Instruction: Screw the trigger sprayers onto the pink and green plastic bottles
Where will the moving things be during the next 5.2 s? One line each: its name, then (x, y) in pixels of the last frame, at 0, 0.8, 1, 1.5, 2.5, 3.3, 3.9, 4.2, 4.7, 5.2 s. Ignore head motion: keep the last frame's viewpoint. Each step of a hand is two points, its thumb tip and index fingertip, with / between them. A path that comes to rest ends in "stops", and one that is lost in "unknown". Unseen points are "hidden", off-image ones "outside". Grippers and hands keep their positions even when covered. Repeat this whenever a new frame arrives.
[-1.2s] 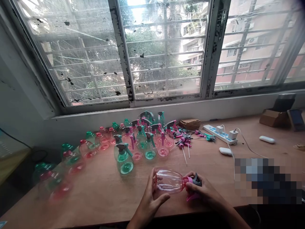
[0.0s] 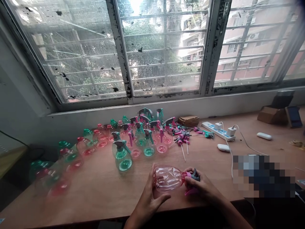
left hand: (168, 194)/(153, 165) (170, 199)/(158, 169) (169, 198)/(156, 167) (167, 197)/(155, 168) (166, 197)/(156, 168) (169, 202)/(155, 168) (166, 197)/(156, 169) (168, 201)/(157, 169) (165, 196)/(156, 169) (167, 199)/(154, 167)
right hand: (185, 178)/(185, 176) (188, 183)/(187, 180) stops

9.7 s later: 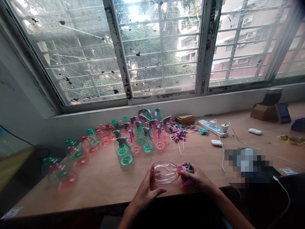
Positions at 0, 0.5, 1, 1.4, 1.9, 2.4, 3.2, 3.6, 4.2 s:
left hand: (166, 190)/(154, 160) (163, 185)/(155, 161) (163, 185)/(154, 160) (164, 187)/(154, 161) (163, 187)/(154, 162) (162, 186)/(155, 162) (164, 187)/(154, 161) (164, 188)/(154, 161) (162, 184)/(154, 161)

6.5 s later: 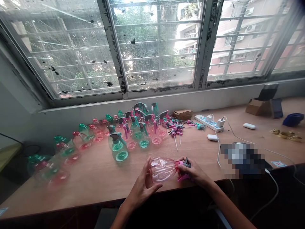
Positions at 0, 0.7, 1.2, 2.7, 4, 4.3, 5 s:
pink plastic bottle: (163, 169) (163, 169) (163, 169) (163, 169) (165, 165) (165, 169) (163, 191)
pink and grey trigger sprayer: (184, 167) (185, 167) (184, 167) (184, 169) (186, 171) (190, 178) (191, 190)
left hand: (160, 184)/(151, 158) (160, 184)/(150, 157) (160, 183)/(150, 157) (157, 179)/(150, 158) (151, 174)/(153, 165) (154, 179)/(152, 170) (164, 206)/(159, 182)
right hand: (178, 166)/(179, 164) (178, 166)/(178, 165) (178, 166)/(178, 165) (176, 169)/(176, 168) (178, 162)/(177, 175) (179, 162)/(181, 180) (173, 173)/(178, 192)

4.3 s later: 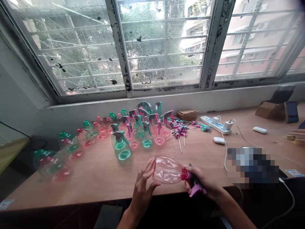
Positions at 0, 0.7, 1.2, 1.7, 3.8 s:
pink plastic bottle: (168, 170) (166, 193) (160, 185) (151, 169) (139, 153)
pink and grey trigger sprayer: (194, 182) (195, 194) (189, 188) (176, 160) (138, 138)
left hand: (157, 181)/(156, 172) (168, 212)/(164, 185) (150, 177)/(152, 169) (156, 184)/(145, 158) (146, 169)/(144, 157)
right hand: (184, 165)/(185, 183) (177, 175)/(182, 196) (178, 188)/(178, 190) (172, 161)/(169, 159) unknown

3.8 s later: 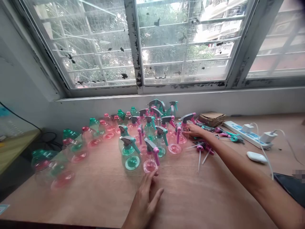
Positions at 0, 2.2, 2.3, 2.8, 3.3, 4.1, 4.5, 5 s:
pink plastic bottle: (55, 175) (55, 175) (55, 175) (55, 175) (98, 182) (176, 195) (175, 194) (185, 195)
pink and grey trigger sprayer: hidden (253, 180) (253, 180) (253, 180) (253, 180) (283, 216) outside (226, 214)
pile of trigger sprayers: hidden (229, 157) (230, 158) (237, 158) stops
left hand: (161, 189)/(159, 171) (201, 147)/(201, 141) (203, 149)/(203, 142) (92, 187)/(84, 174) unknown

